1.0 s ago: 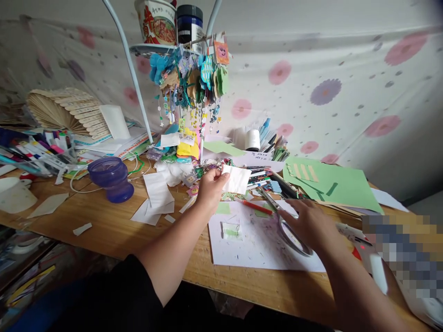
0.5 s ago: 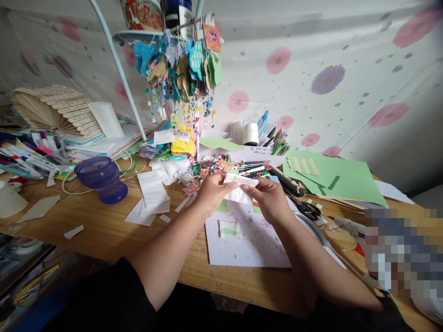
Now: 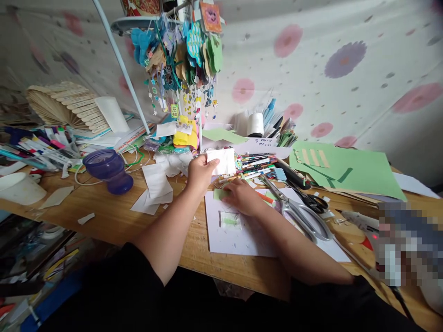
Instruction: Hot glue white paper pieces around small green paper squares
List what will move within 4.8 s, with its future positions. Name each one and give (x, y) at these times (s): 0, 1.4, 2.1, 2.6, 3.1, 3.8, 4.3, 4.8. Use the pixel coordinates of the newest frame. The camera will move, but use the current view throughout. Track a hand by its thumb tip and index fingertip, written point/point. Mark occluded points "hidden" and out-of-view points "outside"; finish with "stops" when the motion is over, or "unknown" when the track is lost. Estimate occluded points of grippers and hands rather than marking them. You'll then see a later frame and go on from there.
white paper piece: (221, 161) (242, 174) (245, 180) stops
small green paper square: (221, 194) (243, 181) stops
left hand: (222, 158)/(219, 155) (244, 176)/(242, 170) (246, 176)/(243, 173) (246, 177)/(244, 174) (243, 174)/(234, 178) (242, 172)/(240, 173) stops
right hand: (224, 200)/(223, 193) (248, 176)/(252, 164) (249, 179)/(249, 180) (251, 177)/(250, 178) (250, 178)/(249, 175) (257, 173)/(254, 168) (252, 175)/(252, 169) (249, 177)/(258, 183)

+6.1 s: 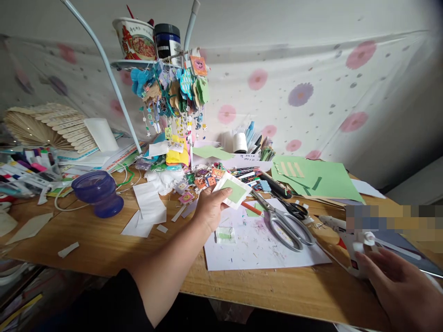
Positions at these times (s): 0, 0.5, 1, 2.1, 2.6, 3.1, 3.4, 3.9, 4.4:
white paper piece: (232, 190) (232, 193) (230, 192) (226, 191) (223, 187) (217, 183) (218, 182) (238, 198) (249, 216)
small green paper square: (233, 191) (234, 193) (231, 193) (228, 191) (224, 188) (219, 183) (219, 182) (239, 199) (248, 217)
white hot glue gun: (354, 223) (362, 215) (269, 198) (271, 202) (267, 202) (263, 204) (260, 215) (264, 240) (264, 240)
left hand: (234, 188)/(230, 183) (235, 191)/(232, 188) (230, 190)/(228, 191) (228, 189)/(226, 187) (225, 186)/(223, 182) (221, 181)/(217, 177) (221, 180)/(217, 175) (239, 196)/(236, 189) (252, 216)/(248, 210)

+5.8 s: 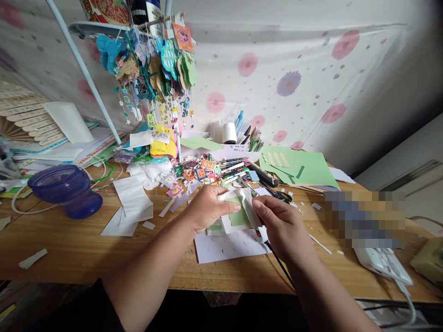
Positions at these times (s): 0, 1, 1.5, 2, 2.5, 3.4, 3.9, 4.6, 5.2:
white paper piece: (237, 210) (235, 206) (237, 219) (233, 206) (238, 200) (224, 220) (225, 224) (221, 201) (223, 197)
small green paper square: (237, 211) (236, 207) (238, 221) (233, 207) (242, 203) (224, 222) (225, 227) (220, 203) (223, 199)
white hot glue gun: (262, 232) (262, 232) (262, 232) (262, 232) (262, 232) hidden hidden (252, 211) (280, 227)
left hand: (243, 208)/(241, 202) (242, 203)/(240, 197) (245, 218)/(239, 215) (239, 206)/(240, 197) (231, 188)/(221, 195) (230, 208)/(225, 209) (232, 223)/(234, 220) (224, 195)/(219, 200) (222, 192)/(219, 198)
right hand: (249, 201)/(248, 216) (244, 207)/(250, 220) (244, 199)/(250, 215) (255, 210)/(252, 211) (256, 201)/(254, 209) (232, 216)/(230, 220) (242, 216)/(236, 213) (248, 226)/(255, 224) (261, 239)/(260, 231)

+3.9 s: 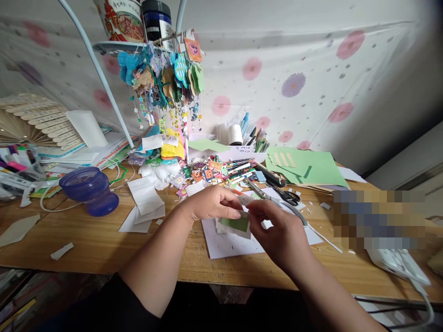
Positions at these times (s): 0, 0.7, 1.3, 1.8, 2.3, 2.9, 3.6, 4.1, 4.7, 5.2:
white paper piece: (235, 219) (231, 198) (232, 195) (233, 197) (233, 197) (229, 195) (227, 194) (233, 197) (241, 207) (238, 205)
small green paper square: (235, 222) (230, 200) (232, 197) (234, 198) (233, 198) (228, 195) (226, 194) (231, 197) (240, 207) (237, 205)
white hot glue gun: hidden (261, 209) (289, 223) (279, 219) (277, 220) (276, 222) (280, 229) (339, 211) (329, 213) (329, 213)
left hand: (242, 219)/(244, 216) (234, 193)/(229, 198) (232, 190)/(229, 196) (233, 192)/(230, 198) (231, 192)/(229, 197) (228, 190)/(226, 195) (228, 184)/(223, 190) (235, 186)/(230, 192) (245, 196)/(238, 200) (241, 196)/(238, 200)
right hand: (252, 213)/(246, 210) (257, 224)/(263, 222) (271, 234)/(269, 227) (264, 227)/(263, 229) (263, 228)/(260, 226) (263, 231)/(262, 232) (264, 239)/(265, 240) (325, 215)/(338, 237) (306, 236)/(301, 229) (248, 193)/(248, 199)

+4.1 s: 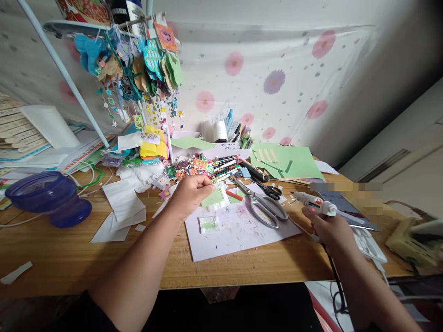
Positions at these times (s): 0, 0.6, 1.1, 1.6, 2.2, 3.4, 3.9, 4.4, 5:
white paper piece: (215, 197) (222, 207) (219, 205) (222, 203) (221, 200) (222, 208) (222, 205) (220, 204) (221, 212)
small green paper square: (213, 197) (221, 207) (219, 205) (223, 202) (222, 198) (222, 207) (220, 206) (219, 204) (221, 212)
left hand: (216, 186)/(212, 192) (226, 196)/(220, 201) (222, 196)/(220, 200) (219, 196)/(220, 202) (216, 194)/(221, 198) (225, 195)/(221, 201) (224, 193)/(220, 197) (224, 191)/(220, 197) (228, 202)/(224, 206)
right hand: (303, 208)/(314, 228) (284, 232)/(280, 225) (229, 193)/(229, 199) (232, 196)/(228, 199) (232, 200)/(222, 189) (228, 195)/(232, 199) (227, 197)/(233, 203) (229, 200)/(234, 208) (231, 194)/(234, 200)

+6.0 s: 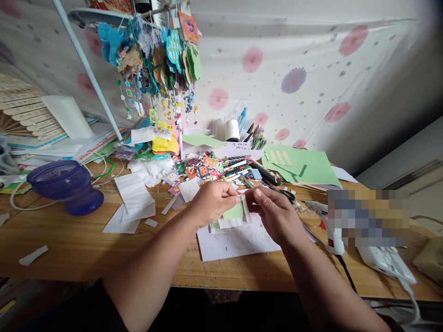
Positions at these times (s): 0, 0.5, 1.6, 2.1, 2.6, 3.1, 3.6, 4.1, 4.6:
white paper piece: (234, 212) (238, 211) (236, 211) (239, 212) (239, 203) (239, 204) (236, 200) stops
small green paper square: (233, 211) (238, 210) (234, 210) (239, 212) (237, 204) (237, 206) (235, 202) stops
white hot glue gun: (326, 215) (326, 215) (326, 215) (326, 215) (326, 215) (342, 208) (294, 224) (287, 223) (282, 226)
left hand: (241, 199)/(235, 204) (241, 199)/(236, 204) (244, 198)/(241, 197) (244, 198)/(241, 205) (241, 190)/(238, 196) (239, 192)/(238, 197) (235, 192)/(234, 200) (235, 191)/(236, 197) (232, 189)/(232, 195)
right hand: (251, 190)/(245, 203) (242, 196)/(246, 202) (246, 204)/(251, 211) (247, 199)/(248, 208) (331, 228)/(345, 224) (323, 219)/(333, 230) (271, 232)/(271, 234) (268, 230)/(270, 234) (267, 235)/(269, 241)

